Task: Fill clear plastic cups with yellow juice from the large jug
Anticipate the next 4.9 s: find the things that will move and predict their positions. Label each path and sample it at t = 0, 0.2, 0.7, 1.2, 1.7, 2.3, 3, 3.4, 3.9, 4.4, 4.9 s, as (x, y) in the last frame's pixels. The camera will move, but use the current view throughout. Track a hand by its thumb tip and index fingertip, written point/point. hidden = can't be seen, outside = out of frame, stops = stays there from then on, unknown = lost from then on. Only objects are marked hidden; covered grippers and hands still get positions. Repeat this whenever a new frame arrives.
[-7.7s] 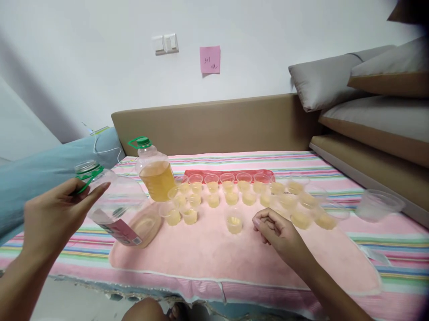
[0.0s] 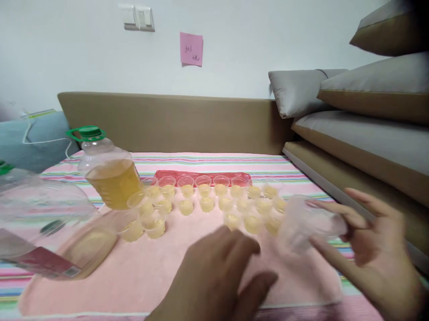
clear plastic cup: (302, 223) (253, 226) (241, 222) (236, 225) (234, 225) (197, 205) (199, 234) (206, 236) (209, 238) (210, 239) (213, 239)
clear plastic cup: (308, 226) (256, 231) (244, 227) (238, 229) (237, 229) (239, 228) (357, 205) (340, 213) (336, 214) (331, 213) (331, 213)
left hand: (272, 284)/(260, 265) (254, 246)/(221, 201) (247, 243)/(215, 205) (243, 241)/(216, 207) (240, 239)/(214, 205) (197, 214)/(163, 192) (199, 243)/(183, 218) (206, 245)/(191, 218) (209, 248)/(196, 222) (213, 248)/(200, 222) (214, 248)/(203, 223)
right hand: (304, 233)/(340, 192) (255, 243)/(281, 198) (240, 236)/(272, 202) (238, 237)/(264, 207) (237, 237)/(261, 208) (235, 238)/(254, 210) (343, 201)/(410, 200) (330, 209)/(373, 210) (323, 210)/(364, 211) (360, 210)/(374, 210) (346, 210)/(349, 208)

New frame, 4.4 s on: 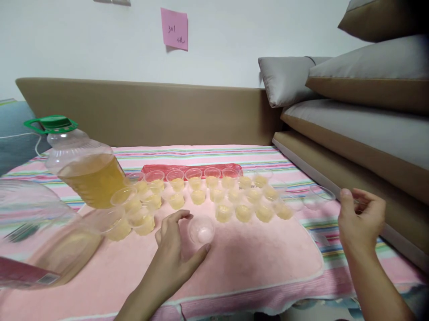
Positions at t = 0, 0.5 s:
right hand: (341, 193)/(353, 193) (330, 194)/(332, 192)

